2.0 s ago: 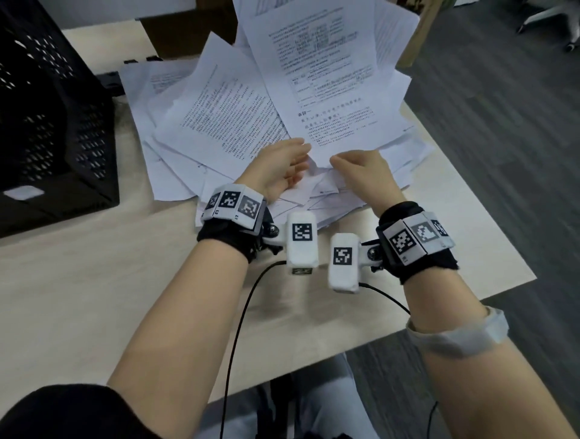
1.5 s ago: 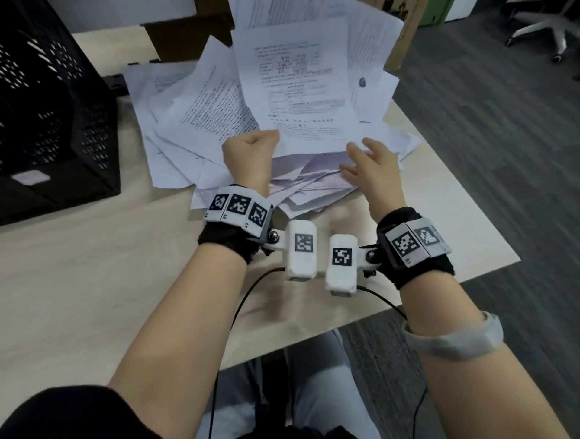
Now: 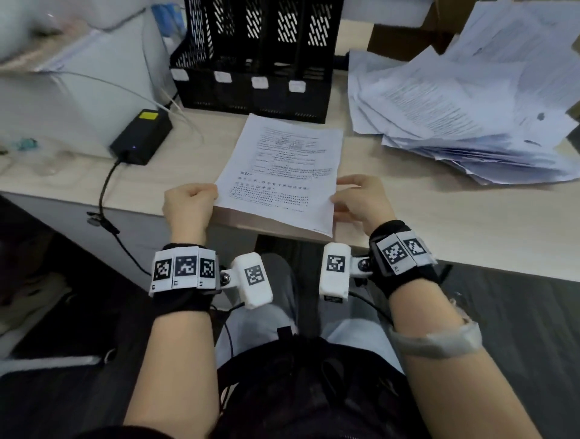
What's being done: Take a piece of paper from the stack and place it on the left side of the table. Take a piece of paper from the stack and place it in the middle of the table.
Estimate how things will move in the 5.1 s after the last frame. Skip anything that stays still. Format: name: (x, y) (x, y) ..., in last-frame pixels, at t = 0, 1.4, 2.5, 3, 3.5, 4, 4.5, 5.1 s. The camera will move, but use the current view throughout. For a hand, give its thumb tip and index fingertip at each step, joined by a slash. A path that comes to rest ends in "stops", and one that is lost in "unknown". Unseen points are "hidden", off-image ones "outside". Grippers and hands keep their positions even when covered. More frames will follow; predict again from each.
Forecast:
printed sheet with large heading lines: (283, 172) (233, 160) (217, 163) stops
sheet of dense printed text: (430, 98) (430, 98) (430, 98) (439, 107) (432, 93) (384, 90) (356, 159) (342, 173)
left hand: (219, 190)/(220, 185) (158, 161)/(156, 142) (417, 122)/(429, 114) (417, 134)/(408, 118) (426, 115)/(425, 107) (366, 101)/(371, 78) (305, 163)/(314, 141) (330, 208)/(314, 178)
right hand: (333, 202)/(331, 185) (283, 169)/(287, 165) (489, 129)/(482, 129) (456, 169)/(461, 161) (453, 175)/(484, 157) (465, 169)/(475, 157) (407, 187)/(415, 180) (391, 207)/(392, 196)

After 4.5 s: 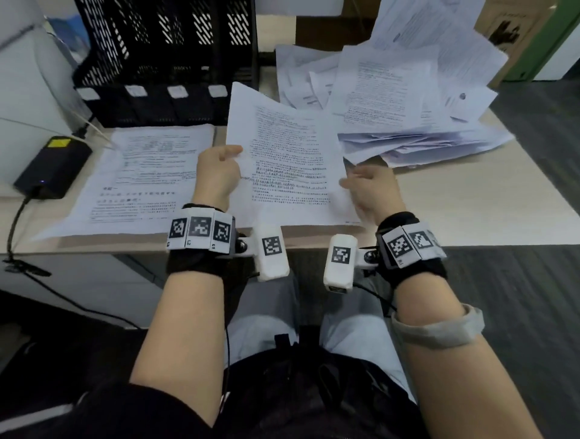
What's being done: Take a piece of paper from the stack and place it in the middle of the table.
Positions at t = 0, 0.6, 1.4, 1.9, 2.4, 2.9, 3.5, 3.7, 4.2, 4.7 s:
sheet of dense printed text: (288, 158) (277, 175) (264, 167) stops
sheet of dense printed text: (382, 91) (382, 91) (382, 91) (382, 91) (382, 91) (386, 95) (398, 94) (399, 94) (355, 65) (301, 126)
left hand: (232, 171)/(240, 146) (266, 213)/(249, 184) (287, 189)/(275, 157) (353, 130)/(365, 126) (349, 125)/(330, 111) (351, 143)/(328, 115) (362, 125)/(358, 124) (355, 113)/(354, 120) (304, 107)/(308, 107) (253, 157)/(258, 158)
right hand: (341, 180)/(349, 172) (329, 202)/(329, 190) (333, 200)/(338, 189) (427, 110)/(427, 104) (399, 128)/(416, 127) (395, 162)/(428, 141) (403, 161)/(446, 139) (406, 162)/(452, 140) (423, 161)/(419, 148) (357, 160)/(350, 152)

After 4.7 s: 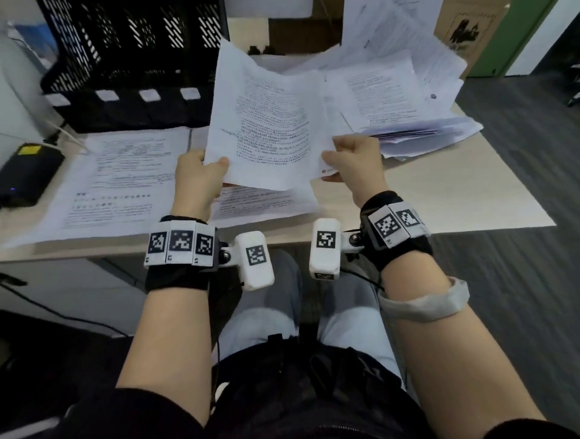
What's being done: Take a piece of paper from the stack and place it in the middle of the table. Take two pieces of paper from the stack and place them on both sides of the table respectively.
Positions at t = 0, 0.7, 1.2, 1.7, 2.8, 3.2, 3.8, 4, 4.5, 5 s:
sheet of dense printed text: (270, 125) (244, 172) (246, 177) (245, 168) stops
sheet of dense underlined text: (379, 95) (379, 95) (379, 95) (379, 95) (379, 95) (385, 100) (364, 115) (339, 107) (326, 83) (286, 92)
sparsely printed worksheet: hidden (320, 104) (320, 104) (320, 104) (320, 104) (320, 104) (350, 103) (362, 103) (394, 102) (372, 105)
left hand: (225, 157)/(230, 157) (209, 212)/(201, 200) (213, 215)/(211, 221) (237, 175)/(239, 164) (345, 146)/(346, 144) (343, 142)/(339, 140) (332, 119)/(339, 129) (347, 118)/(350, 129) (322, 127)/(325, 111) (274, 145)/(277, 133)
right hand: (326, 156)/(319, 149) (311, 191)/(306, 181) (311, 207)/(312, 185) (309, 200)/(308, 197) (381, 168)/(376, 154) (392, 161)/(388, 149) (400, 120)/(397, 117) (371, 138)/(368, 129) (405, 123)/(396, 142) (387, 103)/(361, 122)

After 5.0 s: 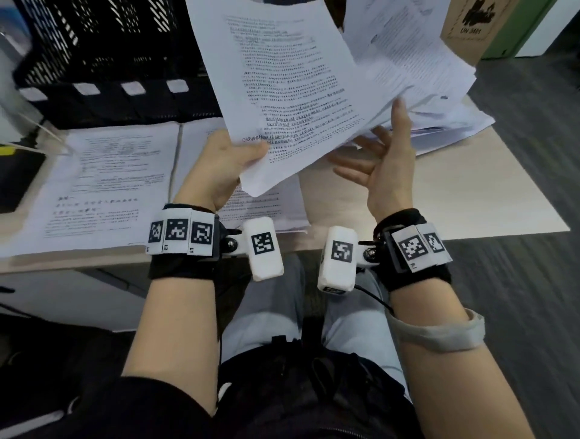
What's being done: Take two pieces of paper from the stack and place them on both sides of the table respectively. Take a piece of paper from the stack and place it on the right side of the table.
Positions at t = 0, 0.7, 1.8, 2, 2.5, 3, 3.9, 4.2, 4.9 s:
sheet of dense underlined text: (281, 86) (233, 106) (239, 171) (238, 166) (239, 174) stops
sparsely printed worksheet: (376, 100) (341, 126) (372, 120) (375, 122) (405, 125) (452, 159) (459, 164) (463, 161) (477, 160)
sparsely printed worksheet: hidden hidden (273, 113) (273, 113) (273, 113) (273, 113) (273, 113) (363, 94) (449, 54)
left hand: (267, 148)/(271, 133) (210, 177)/(211, 168) (197, 192)/(175, 168) (196, 189)/(164, 161) (263, 182)/(257, 173) (360, 193)/(358, 187) (398, 143)/(400, 120) (342, 145)/(349, 135) (364, 86)/(382, 69)
right hand: (394, 102)/(364, 120) (352, 170)/(347, 149) (407, 182)/(411, 165) (409, 186)/(408, 165) (444, 203)/(456, 188) (496, 239)/(510, 217) (507, 206)/(579, 212) (457, 199)/(484, 179) (428, 209)/(461, 190)

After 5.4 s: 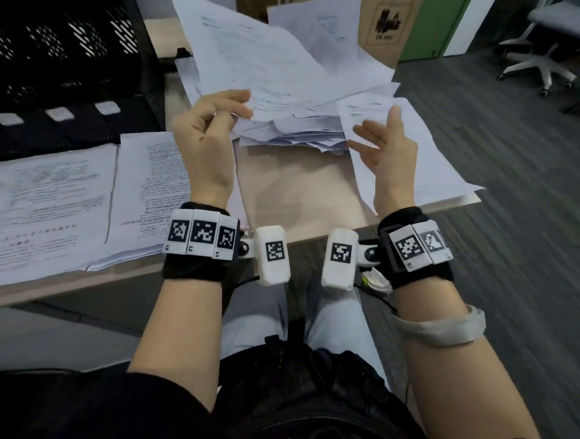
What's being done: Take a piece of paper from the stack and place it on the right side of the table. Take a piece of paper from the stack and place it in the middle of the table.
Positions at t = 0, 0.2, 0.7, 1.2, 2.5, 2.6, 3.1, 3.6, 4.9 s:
sparsely printed worksheet: (267, 63) (222, 107) (51, 158) (56, 210) (251, 119) (270, 126) (359, 125) (406, 155) (398, 149)
two-column printed sheet with dark logo: hidden hidden (240, 100) (240, 100) (240, 100) (240, 100) (240, 100) (240, 100) (246, 86)
left hand: (231, 122)/(252, 116) (187, 163)/(207, 165) outside/(13, 206) (16, 269)/outside (221, 182)/(220, 158) (235, 185)/(238, 163) (321, 170)/(325, 156) (365, 186)/(367, 188) (292, 127)/(297, 121)
right hand: (394, 110)/(363, 128) (333, 118)/(310, 136) (191, 188)/(187, 176) (149, 222)/(141, 207) (308, 181)/(315, 184) (321, 186)/(334, 196) (399, 172)/(401, 176) (435, 187)/(442, 183) (348, 184)/(383, 156)

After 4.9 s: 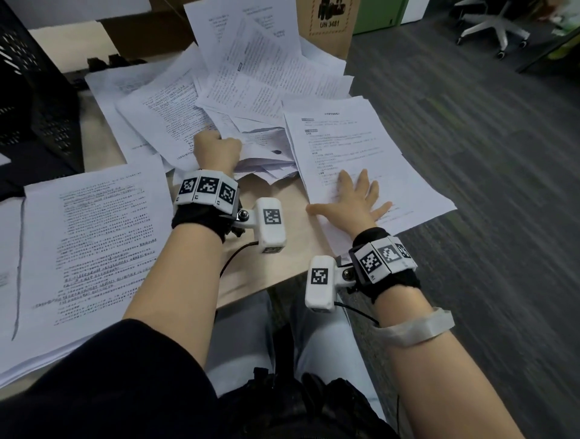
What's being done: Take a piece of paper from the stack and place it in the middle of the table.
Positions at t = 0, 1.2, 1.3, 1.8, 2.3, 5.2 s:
two-column printed sheet with dark logo: (172, 109) (221, 176) (225, 175) (234, 197) (220, 202) (220, 202)
left hand: (235, 150)/(239, 145) (190, 237)/(177, 202) (182, 244)/(170, 204) (193, 277)/(192, 238) (184, 242)/(152, 215) unknown
right hand: (308, 208)/(344, 169) (309, 207)/(333, 178) (317, 206)/(332, 179) (302, 222)/(307, 205) (280, 234)/(293, 227) (219, 181)/(285, 136)

